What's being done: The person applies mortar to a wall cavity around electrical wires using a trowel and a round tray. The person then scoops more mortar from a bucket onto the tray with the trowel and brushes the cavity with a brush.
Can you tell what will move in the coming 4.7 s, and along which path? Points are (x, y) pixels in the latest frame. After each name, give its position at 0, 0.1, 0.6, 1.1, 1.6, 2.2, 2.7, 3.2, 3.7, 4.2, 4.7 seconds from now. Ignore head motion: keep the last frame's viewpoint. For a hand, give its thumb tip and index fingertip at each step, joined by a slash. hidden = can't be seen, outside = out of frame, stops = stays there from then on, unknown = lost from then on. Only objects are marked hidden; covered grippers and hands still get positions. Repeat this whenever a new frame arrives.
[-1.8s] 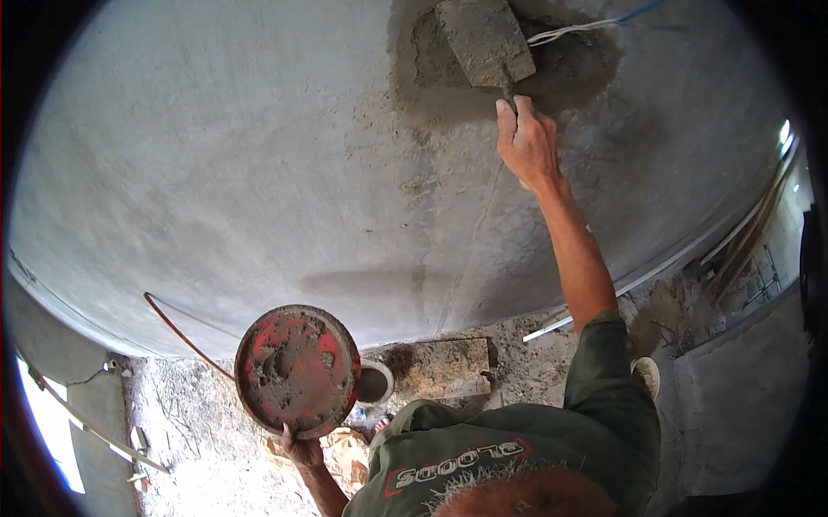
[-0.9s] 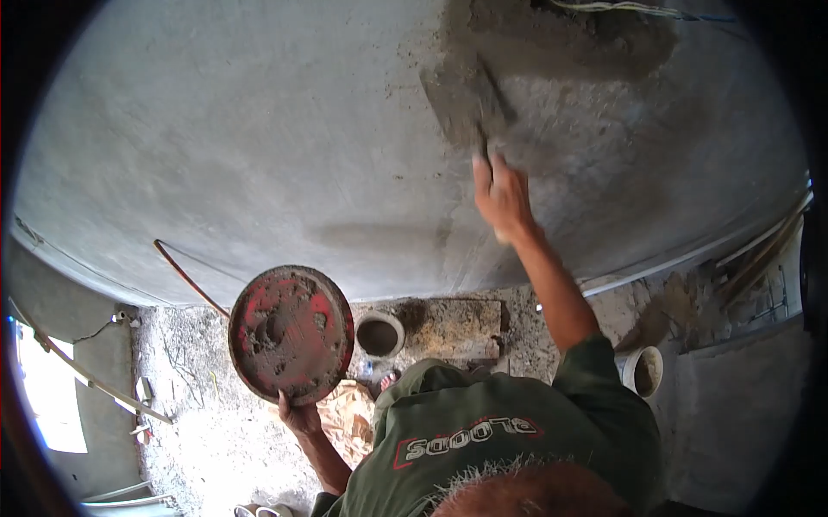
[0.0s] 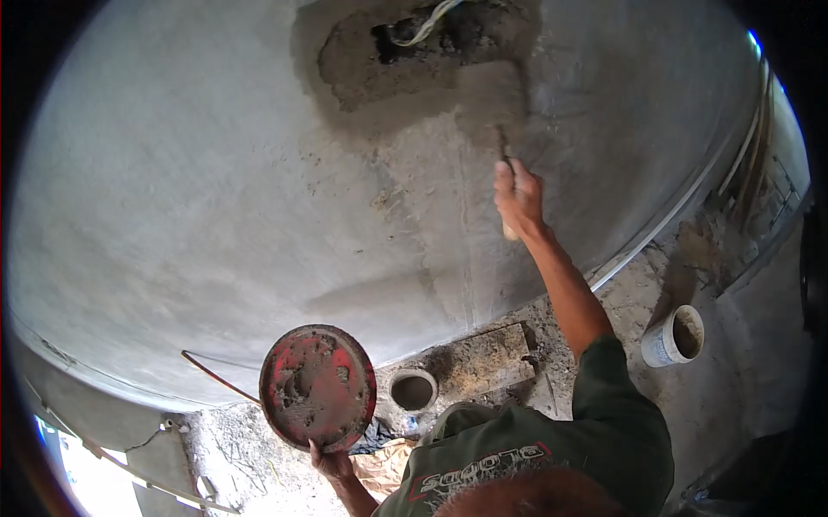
metal trowel with wooden handle: (497, 119) (463, 114) (488, 103) (521, 89) (487, 150) (491, 290) (559, 430) (534, 411) (521, 395) (545, 401) (467, 376)
round red tray: (317, 388) (323, 385) (374, 348) (389, 345) (394, 334) (368, 432) (347, 455) (347, 430) (451, 403) (497, 360) (491, 361)
left hand: (310, 440)/(310, 418) (313, 439)/(311, 415) (366, 399)/(357, 380) (384, 394)/(373, 376) (389, 379)/(385, 364) (363, 466)/(363, 452) (336, 485)/(340, 474) (332, 456)/(338, 448) (436, 417)/(438, 413) (485, 374)/(485, 372) (400, 399)/(392, 398)
right hand: (499, 162)/(498, 172) (482, 158)/(487, 166) (494, 141)/(498, 146) (518, 121)/(521, 127) (509, 177)/(511, 174) (507, 299)/(511, 290) (559, 443)/(574, 440) (533, 420)/(545, 423) (523, 405)/(526, 410) (547, 412)/(541, 416) (479, 388)/(475, 380)

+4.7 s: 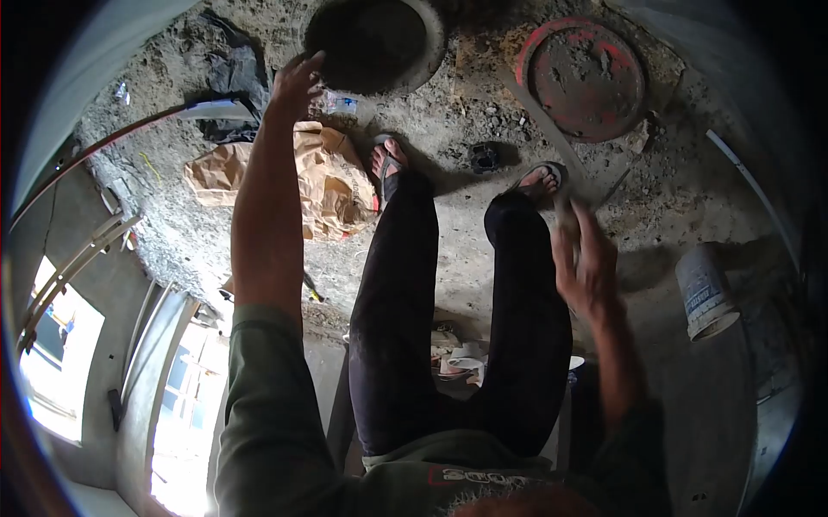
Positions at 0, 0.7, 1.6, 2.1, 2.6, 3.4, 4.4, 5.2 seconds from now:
metal trowel with wooden handle: (554, 149) (437, 64) (451, 73) (448, 78) (493, 70) (480, 27) (469, 76) (629, 115)
mortar-coated bucket: (373, 41) (424, 43) (435, 48) (444, 42) (414, 40) (423, 43) (451, 51) (328, 41)
left hand: (326, 62)/(310, 48) (377, 25)/outside (403, 30)/(398, 5) (411, 39)/(400, 15) (382, 48)/(369, 29) (386, 47)/(369, 28) (396, 64)/(386, 36) (335, 104)/(352, 105)
right hand: (559, 227)/(567, 192) (459, 98)/(454, 78) (469, 101)/(465, 95) (463, 76)/(452, 84) (547, 119)/(517, 107) (505, 75)/(507, 52) (494, 97)/(497, 120) (619, 152)/(633, 146)

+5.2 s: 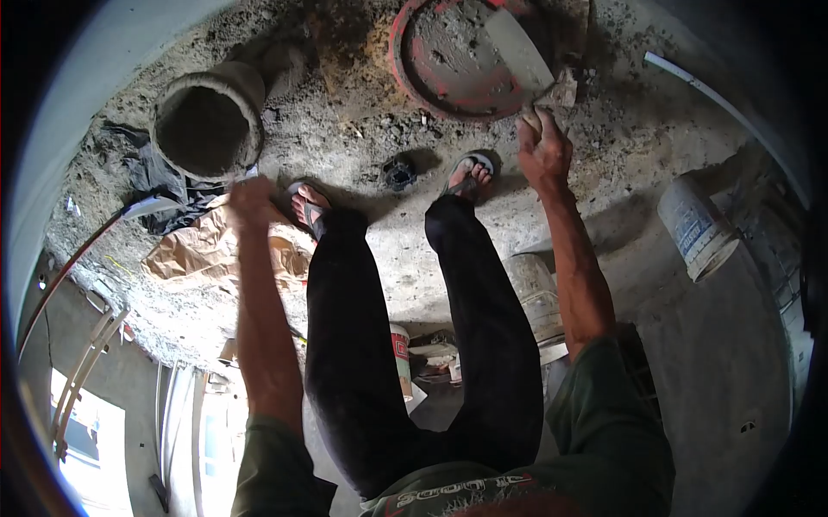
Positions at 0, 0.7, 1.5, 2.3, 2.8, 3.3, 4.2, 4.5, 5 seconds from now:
metal trowel with wooden handle: (524, 67) (577, 195) (480, 138) (433, 15) (486, 72) (373, 119) (406, 41) hidden hidden
round red tray: (470, 52) (474, 53) (332, 122) (252, 163) (278, 113) (203, 170) (151, 219) hidden hidden
left hand: (234, 176)/(251, 170) (459, 109)/(454, 108) (302, 221)/(305, 185) (256, 258)/(243, 224) (269, 210)/(267, 174) (224, 261)/(217, 237) (212, 315)/(189, 263) (192, 514)/(129, 455) unknown
right hand: (527, 115)/(542, 102) (558, 224)/(559, 222) (482, 173)/(480, 174) (429, 50)/(442, 50) (467, 156)/(479, 138) (369, 148)/(381, 152) (430, 209)/(447, 171) unknown

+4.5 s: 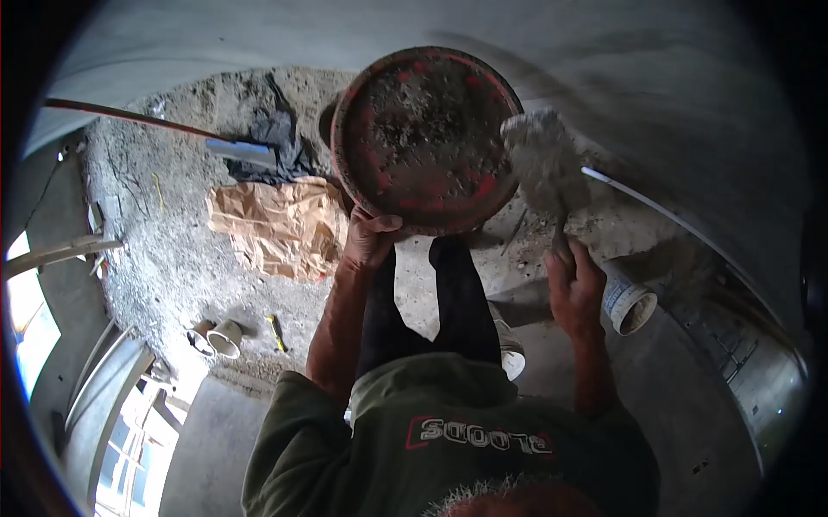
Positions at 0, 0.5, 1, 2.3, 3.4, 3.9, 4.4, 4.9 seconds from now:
metal trowel with wooden handle: (550, 181) (628, 273) (700, 329) (746, 344) (725, 302) (705, 307) (708, 318) (688, 295)
round red tray: (428, 140) (566, 297) (659, 374) (688, 378) (674, 363) (661, 374) (684, 342) (682, 346)
left hand: (395, 218)/(390, 174) (459, 429)/(498, 349) (539, 499)/(602, 459) (610, 483)/(671, 442) (549, 488)/(621, 447) (584, 470)/(644, 425) (603, 449)/(653, 408) (620, 455)/(645, 435)
right hand: (550, 253)/(560, 239) (660, 411)/(644, 400) (657, 485)/(687, 483) (702, 493)/(722, 472) (738, 434)/(728, 419) (717, 442)/(724, 405) (684, 452)/(706, 449) (676, 419)/(669, 397)

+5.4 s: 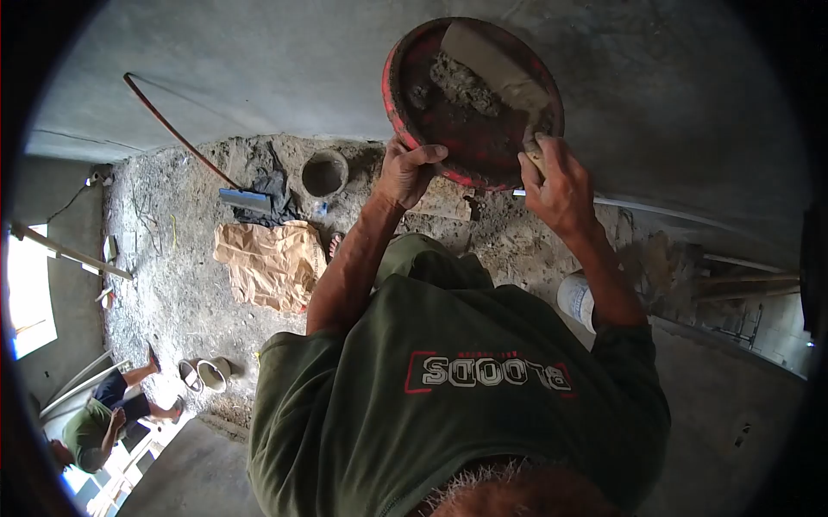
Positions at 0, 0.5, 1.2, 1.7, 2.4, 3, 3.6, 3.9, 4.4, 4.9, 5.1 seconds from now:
metal trowel with wooden handle: (511, 84) (502, 88) (379, 114) (330, 131) (436, 186) (442, 185) (442, 184) (443, 179) (324, 176) (334, 176) (334, 176)
round red tray: (472, 103) (454, 103) (343, 116) (308, 150) (413, 188) (424, 184) stops
long thin brush: hidden hidden (466, 252) (466, 252) (466, 252) (470, 250) (433, 225) (411, 211) (367, 183) (361, 173) (370, 144)
left hand: (442, 149)/(445, 113) (421, 147)/(419, 112) (297, 149)/(298, 117) (279, 187)/(279, 169) (391, 197)/(396, 187) (396, 186)/(392, 184) (350, 264)/(339, 240) (344, 263)/(329, 248) (337, 277)/(322, 265) (329, 200)/(332, 197) (358, 128)/(366, 127)
right hand: (524, 157)/(533, 136) (517, 143)/(529, 124) (373, 77)/(391, 76) (407, 166)/(414, 164) (468, 259)/(472, 261) (469, 255)/(474, 255) (440, 204)/(452, 202) (440, 200)/(448, 202) (338, 185)/(340, 181) (355, 180)/(362, 185) (376, 147)/(379, 144)

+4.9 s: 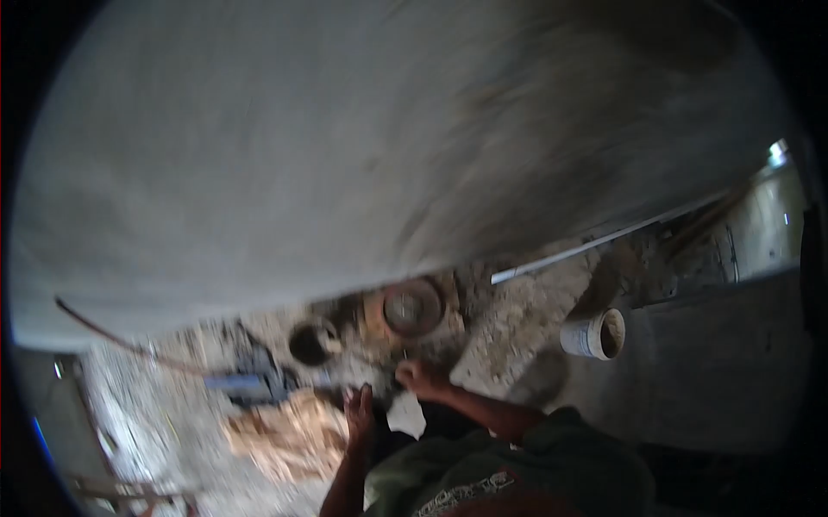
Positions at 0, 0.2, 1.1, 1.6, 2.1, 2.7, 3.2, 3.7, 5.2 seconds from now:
long thin brush: (404, 366) (420, 351) (718, 162) (699, 109) (684, 127) (677, 98) (703, 107) (718, 115) (701, 126)
left hand: (372, 393)/(369, 385) (402, 340)/(400, 330) unknown
right hand: (398, 372)/(403, 372) (426, 352)/(423, 344) (737, 139)/(740, 128) (721, 49)/(720, 44) (717, 57)/(722, 55) (711, 51)/(723, 52) (726, 61)/(723, 55) (728, 59)/(724, 55) (719, 61)/(722, 57)

